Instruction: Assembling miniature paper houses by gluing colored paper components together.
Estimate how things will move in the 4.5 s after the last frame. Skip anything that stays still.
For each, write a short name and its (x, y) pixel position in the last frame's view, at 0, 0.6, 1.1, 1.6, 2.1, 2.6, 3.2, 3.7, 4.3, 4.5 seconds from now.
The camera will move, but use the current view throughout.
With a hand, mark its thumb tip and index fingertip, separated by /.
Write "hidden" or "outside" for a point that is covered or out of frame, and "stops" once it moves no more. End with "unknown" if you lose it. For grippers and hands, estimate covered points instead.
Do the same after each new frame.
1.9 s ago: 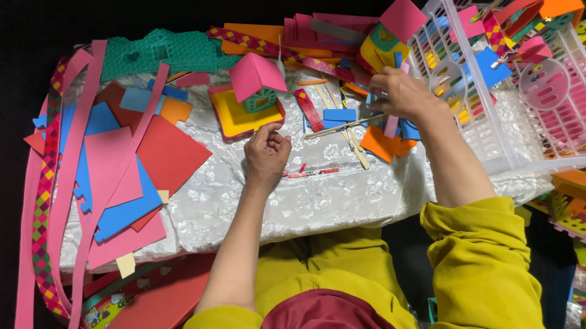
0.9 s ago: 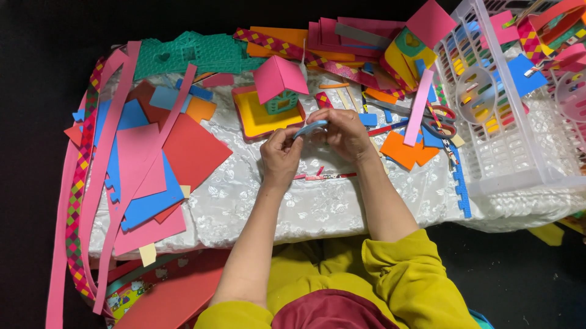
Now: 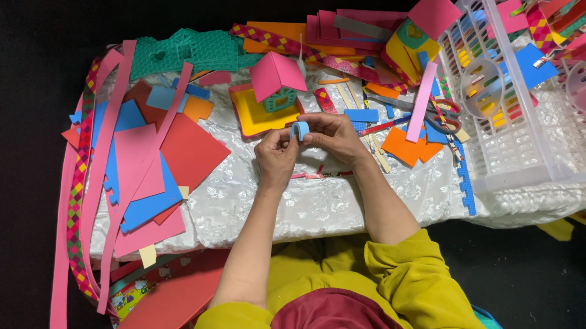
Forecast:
light blue foam strip: (300, 129) (305, 127) (304, 126) (276, 115) (272, 114) (275, 115) stops
left hand: (297, 138)/(297, 131) (292, 134)/(297, 123) (300, 136)/(298, 130) (271, 128)/(270, 111) (266, 122)/(265, 109) (267, 122)/(268, 113) (267, 124)/(268, 116) (267, 127)/(269, 112) (274, 124)/(273, 112) (276, 125)/(274, 112)
right hand: (303, 140)/(298, 118) (308, 139)/(306, 117) (309, 135)/(304, 114) (292, 116)/(277, 103) (286, 118)/(275, 106) (289, 118)/(277, 107) (288, 119)/(277, 108) (293, 118)/(278, 108) stops

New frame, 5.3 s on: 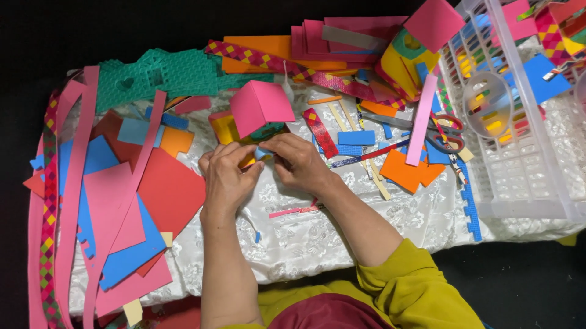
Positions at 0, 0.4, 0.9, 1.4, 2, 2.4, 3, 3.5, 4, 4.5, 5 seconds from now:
blue foam piece with notched edge: (437, 154) (437, 154) (437, 154) (437, 154) (437, 154) (437, 154) hidden hidden (423, 140) (378, 172) (378, 172)
orange foam rectangle: (400, 172) (400, 172) (400, 172) (400, 172) (400, 172) (400, 172) (400, 172) (400, 172) (423, 112) (390, 150) (398, 115)
long thin cream strip: hidden hidden hidden hidden hidden hidden hidden (371, 132) (353, 143) (384, 146) (384, 146)
right hand: (277, 155)/(261, 146) (276, 154)/(260, 146) (279, 153)/(262, 145) (280, 153)/(262, 145) (283, 152)/(267, 142) (281, 151)/(269, 142) (390, 147)/(391, 134) (440, 165)/(409, 139) (442, 133)/(424, 106) (400, 161)/(393, 130) (416, 120)/(414, 120)

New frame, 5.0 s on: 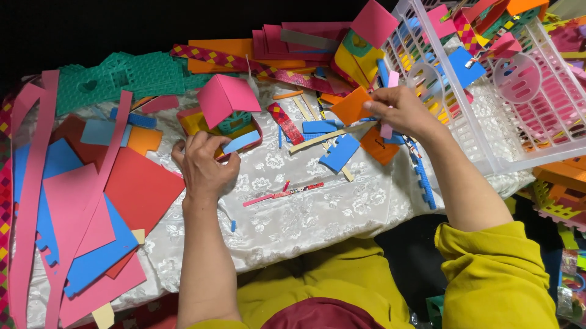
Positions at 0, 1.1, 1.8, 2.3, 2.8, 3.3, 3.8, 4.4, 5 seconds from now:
light blue foam strip: (241, 142) (233, 143) (246, 127) (253, 132) (251, 130) (253, 134) (256, 143) (243, 136) (245, 147)
blue foam piece with notched edge: (340, 153) (283, 116) (262, 123) (264, 124) (264, 124) (267, 130) (270, 138) (310, 117) (327, 127)
orange foam rectangle: (353, 106) hidden (344, 93) stops
left hand: (237, 154)/(229, 143) (230, 155)/(222, 144) (252, 147)/(247, 133) (257, 152)/(256, 134) (264, 153)/(256, 133) (259, 156)/(254, 137) (258, 161)/(257, 145) (244, 154)/(240, 141) (242, 162)/(242, 147)
right hand: (367, 107)/(366, 108) (297, 114)/(293, 99) (264, 137)/(273, 127) (265, 135)/(276, 129) (265, 136)/(277, 132) (269, 133)/(267, 112) (271, 140)/(263, 123) (307, 116)/(306, 114) (336, 141)/(317, 125)

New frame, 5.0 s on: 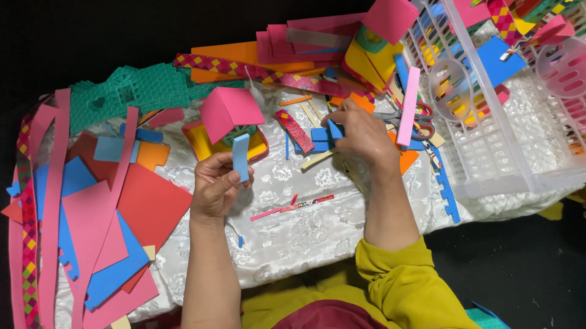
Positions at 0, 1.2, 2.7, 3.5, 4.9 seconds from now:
blue foam piece with notched edge: (335, 130) (311, 144) (313, 117) (370, 89) (347, 93)
orange foam rectangle: (361, 103) (361, 103) (361, 103) (330, 99) (287, 135)
textured blue foam rectangle: (320, 146) hidden (297, 142) (245, 128) (245, 128)
right hand: (347, 144)/(326, 125) (314, 161)/(305, 143) (292, 128)/(293, 110) (343, 98)/(353, 88) (354, 96)/(352, 89)

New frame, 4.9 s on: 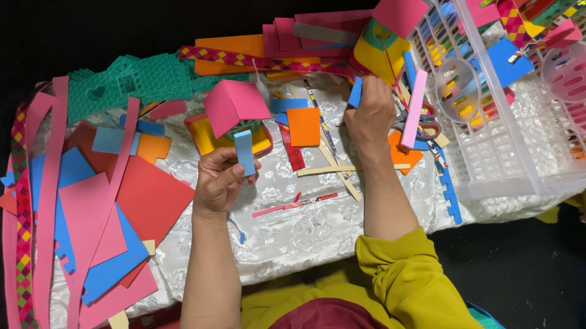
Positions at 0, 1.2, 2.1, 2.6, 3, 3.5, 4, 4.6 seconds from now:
blue foam piece with notched edge: (355, 92) (344, 98) (380, 90) (383, 90) (353, 95) (347, 99) (368, 86) (373, 62)
pink-roofed house with heart window: (387, 37) (387, 37) (387, 37) (387, 37) (373, 51) (366, 54) (375, 35) (360, 16)
long pink diamond-patterned ribbon: (273, 64) (291, 90) stops
cream scrap with lettering: hidden hidden (347, 94) (321, 117) stops
right hand: (362, 96)/(360, 89) (335, 103)/(335, 101) (357, 95)/(358, 91) (376, 94)/(370, 89) (358, 113)/(360, 97) (353, 114)/(352, 102) (379, 102)/(372, 88) (370, 67)/(370, 60)

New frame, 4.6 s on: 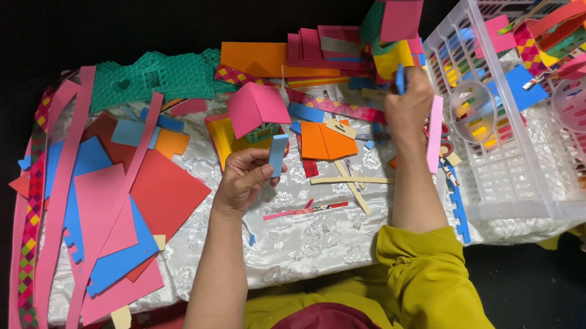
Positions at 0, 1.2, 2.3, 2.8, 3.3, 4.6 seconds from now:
light blue foam strip: (277, 154) (296, 168) (299, 166) (305, 163) (308, 164) (310, 166)
blue foam piece with notched edge: (400, 80) (407, 118) (354, 145) (433, 129) (430, 129) (472, 91)
pink-roofed house with heart window: (392, 35) (405, 38) stops
pale pink foam strip: (435, 133) (435, 133) (435, 133) (435, 133) (449, 163) (437, 156)
short blue foam strip: hidden (356, 137) hidden (362, 157) stops
blue foam strip with lettering: (426, 93) (426, 93) (426, 93) (426, 93) (426, 93) (448, 90)
left hand: (272, 168)/(274, 154) (287, 184)/(289, 171) (290, 184)/(289, 168) (294, 181)/(294, 166) (297, 183)/(297, 168) (298, 183)/(299, 170)
right hand: (396, 84)/(397, 78) (379, 126)/(391, 114) (352, 150)/(357, 140) (432, 158)/(444, 129) (440, 145)/(437, 125) (454, 105)/(458, 92)

